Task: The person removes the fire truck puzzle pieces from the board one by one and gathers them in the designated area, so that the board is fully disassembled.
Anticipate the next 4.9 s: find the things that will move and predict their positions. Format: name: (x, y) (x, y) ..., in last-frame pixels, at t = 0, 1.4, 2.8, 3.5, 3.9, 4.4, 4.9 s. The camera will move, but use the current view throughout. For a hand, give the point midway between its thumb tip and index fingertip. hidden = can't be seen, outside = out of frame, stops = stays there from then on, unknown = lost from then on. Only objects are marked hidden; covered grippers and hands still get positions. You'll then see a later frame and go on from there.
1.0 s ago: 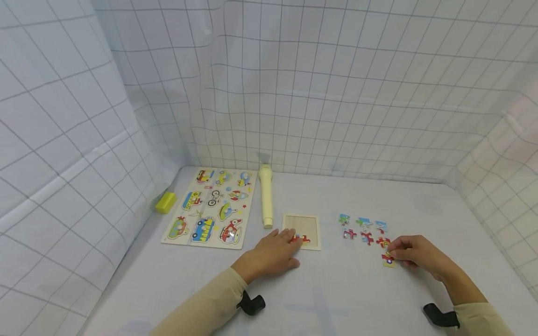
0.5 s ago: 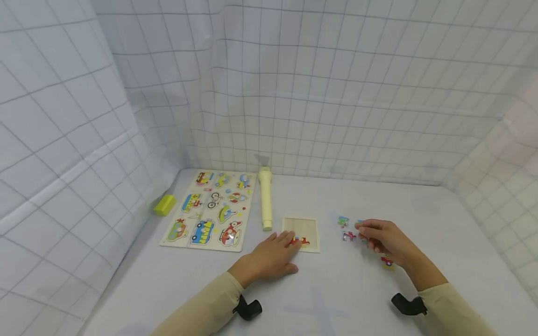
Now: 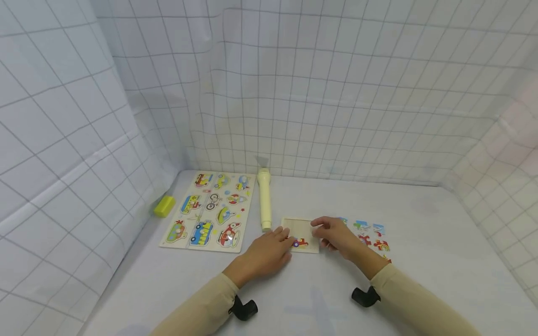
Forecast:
red edge puzzle piece with a blue wheel: (300, 244) (297, 242) (367, 255) stops
left hand: (284, 247) (275, 251) (275, 251) (276, 252) (277, 247) (280, 234) (281, 241)
right hand: (303, 230) (296, 243) (363, 253) (349, 245) (316, 239) (287, 240) (283, 241)

